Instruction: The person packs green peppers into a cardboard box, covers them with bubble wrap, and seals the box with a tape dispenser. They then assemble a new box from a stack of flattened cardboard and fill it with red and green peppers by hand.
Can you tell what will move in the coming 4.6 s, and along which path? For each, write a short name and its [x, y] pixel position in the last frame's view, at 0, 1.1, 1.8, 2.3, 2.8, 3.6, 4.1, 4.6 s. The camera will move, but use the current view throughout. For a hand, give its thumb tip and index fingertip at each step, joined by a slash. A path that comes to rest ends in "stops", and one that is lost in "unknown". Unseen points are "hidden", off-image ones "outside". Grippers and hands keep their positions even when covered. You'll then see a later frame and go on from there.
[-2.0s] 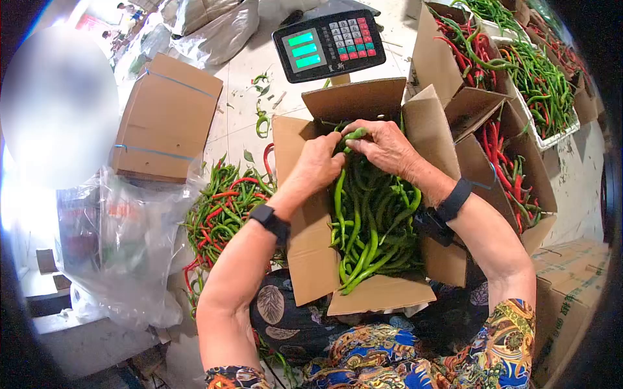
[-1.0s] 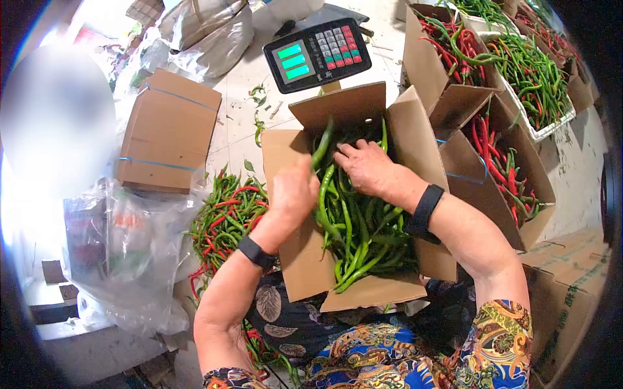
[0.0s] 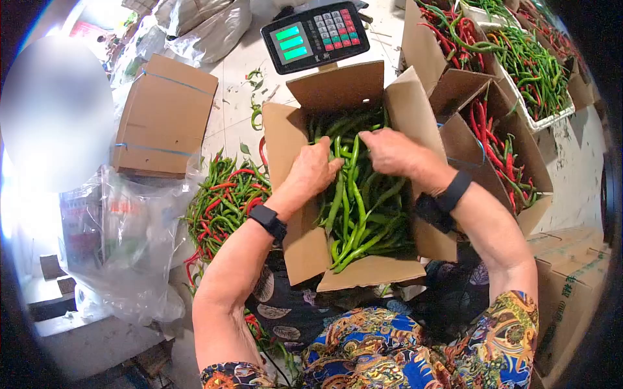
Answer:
bubble wrap sheet: hidden [488, 343] [511, 311] [558, 346] [531, 351] [421, 334] [389, 372] [291, 300]
left hand: [339, 160]/[327, 138] [433, 263]/[434, 234] [504, 314]/[523, 280] [545, 254]/[540, 228] [534, 274]/[548, 239] [340, 261]/[378, 223] [428, 337]/[424, 329] [129, 278]/[152, 275]
right hand: [376, 155]/[366, 139] [539, 268]/[535, 256] [533, 289]/[533, 282] unknown

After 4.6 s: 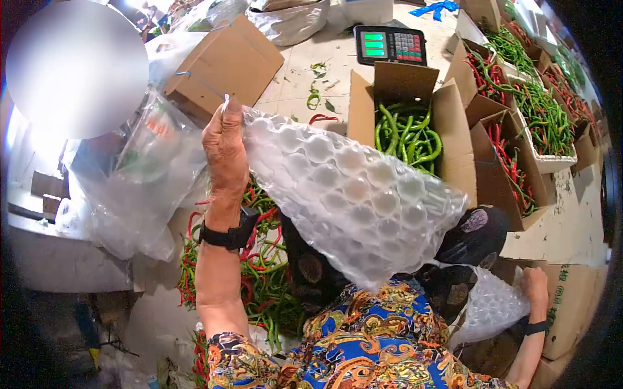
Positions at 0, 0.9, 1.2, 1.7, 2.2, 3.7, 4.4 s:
bubble wrap sheet: [350, 199] [393, 195] [411, 230] [441, 253] [454, 95] [422, 146] [406, 143]
bubble wrap length: [487, 306] [460, 325] [482, 302] hidden hidden hidden hidden
left hand: [233, 97]/[247, 115] [439, 278]/[437, 275] [450, 291]/[440, 294] [490, 201]/[492, 230] [442, 108]/[388, 61] [420, 140]/[410, 115] [406, 136]/[394, 115]
right hand: [526, 284]/[527, 277] [458, 279]/[452, 283] [512, 260]/[508, 267] [475, 254]/[477, 227] [489, 85]/[478, 68] [435, 141]/[441, 127] [412, 158]/[412, 136]

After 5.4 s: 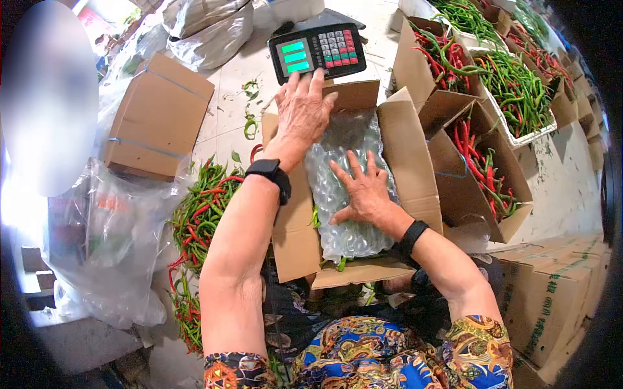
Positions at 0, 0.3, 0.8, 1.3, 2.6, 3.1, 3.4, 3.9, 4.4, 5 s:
cardboard box of green peppers: [352, 187] [350, 196] [351, 201] [349, 201] hidden [342, 199] [347, 193] stops
bubble wrap sheet: [350, 187] [354, 206] [354, 210] [357, 204] [357, 203] [358, 204] [357, 186] stops
left hand: [334, 89]/[324, 68] [350, 147]/[340, 119] [370, 186]/[353, 147] [367, 185]/[352, 149] unknown
right hand: [337, 224]/[333, 163] [339, 222]/[339, 171] [369, 254]/[354, 232] [356, 256]/[346, 248] [344, 271]/[336, 261] [345, 280]/[347, 241] [343, 243]/[365, 225] [372, 228]/[372, 208] [383, 215]/[380, 209] [430, 154]/[435, 154]

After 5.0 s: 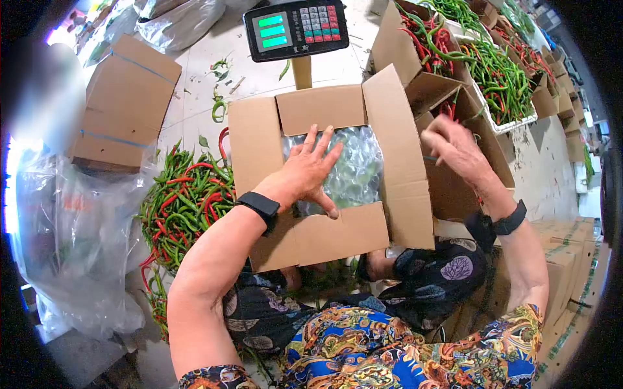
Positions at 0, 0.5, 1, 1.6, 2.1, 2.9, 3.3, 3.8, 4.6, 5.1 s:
cardboard box of green peppers: [331, 173] [312, 177] [330, 175] [332, 176] [330, 181] [335, 180] [339, 179] [338, 174] stops
bubble wrap sheet: [339, 169] [313, 174] hidden hidden hidden hidden hidden hidden hidden hidden
yellow tape dispenser: hidden hidden hidden [421, 208] [421, 208] [415, 215] [443, 215] [432, 189] [364, 170] [341, 168]
left hand: [329, 217]/[338, 145] [227, 126]/[220, 112] [326, 127]/[310, 89] [340, 102]/[328, 85] [340, 105]/[338, 96] [345, 101]/[342, 88] [344, 99]/[342, 76] [387, 162]/[379, 151] [287, 155]/[291, 153] [234, 169]/[240, 175]
right hand: [423, 136]/[427, 137] [345, 181]/[355, 167] [346, 176]/[350, 161] [375, 150]/[385, 107] [428, 218]/[425, 198] [420, 217]/[424, 203] [444, 228]/[452, 204] [434, 208]/[450, 163] [384, 187]/[377, 138] [366, 176]/[344, 142]

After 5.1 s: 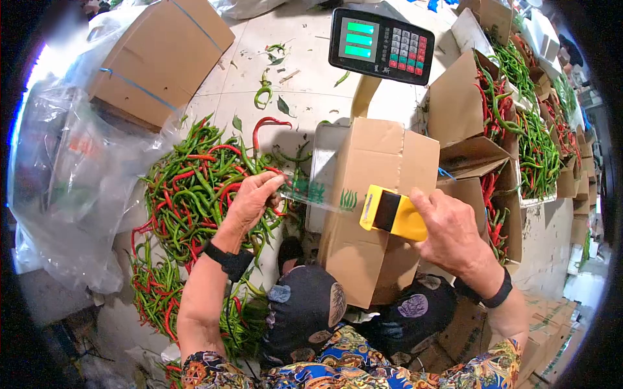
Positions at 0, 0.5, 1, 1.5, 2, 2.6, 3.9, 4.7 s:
cardboard box of green peppers: [378, 209] [378, 209] [378, 209] [377, 209] [376, 209] [361, 224] [332, 197] [358, 208]
yellow tape dispenser: [394, 214] [391, 213] [390, 213] [393, 218] [451, 232] [434, 239] [419, 231] [422, 220]
left hand: [281, 176]/[285, 185] [328, 193]/[326, 192] [355, 134]/[351, 111] [417, 178]/[430, 143] [411, 175]/[428, 142] [334, 184]/[349, 190] [301, 151]/[298, 143] [321, 161]/[330, 170]
right hand: [419, 233]/[415, 196] [413, 231]/[409, 190] [415, 228]/[413, 192] [426, 231]/[424, 194] [460, 244]/[466, 215] [438, 243]/[444, 221] [424, 242]/[434, 218] [438, 237]/[448, 208]

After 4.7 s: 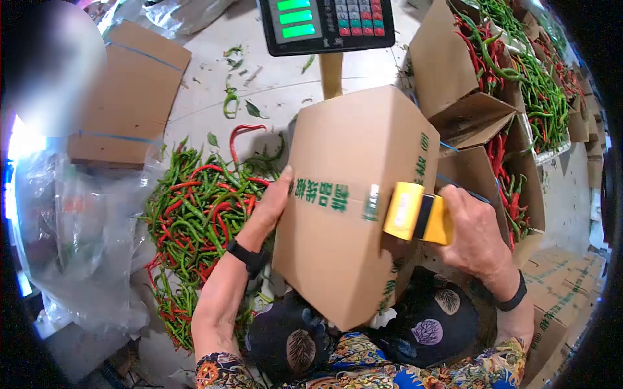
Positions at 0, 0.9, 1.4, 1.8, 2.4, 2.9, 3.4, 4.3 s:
cardboard box of green peppers: [352, 202] [296, 198] [299, 197] [301, 197] [318, 199] [386, 214] [370, 210] [356, 221]
yellow tape dispenser: [419, 215] [431, 228] [391, 209] [373, 199] [405, 194] [504, 188] [432, 158] [471, 261]
left hand: [292, 166]/[308, 170] [251, 155]/[252, 150] [252, 146]/[250, 161] [255, 147]/[258, 159] [275, 152]/[270, 139] [434, 240]/[453, 191] [282, 236]/[298, 235] [271, 163]/[253, 141]
right hand: [439, 235]/[446, 200] [437, 240]/[449, 218] [406, 212]/[408, 205] [379, 198]/[379, 193] [376, 198]/[374, 188] [520, 203]/[503, 152] [432, 145]/[423, 146] [481, 275]/[471, 234]

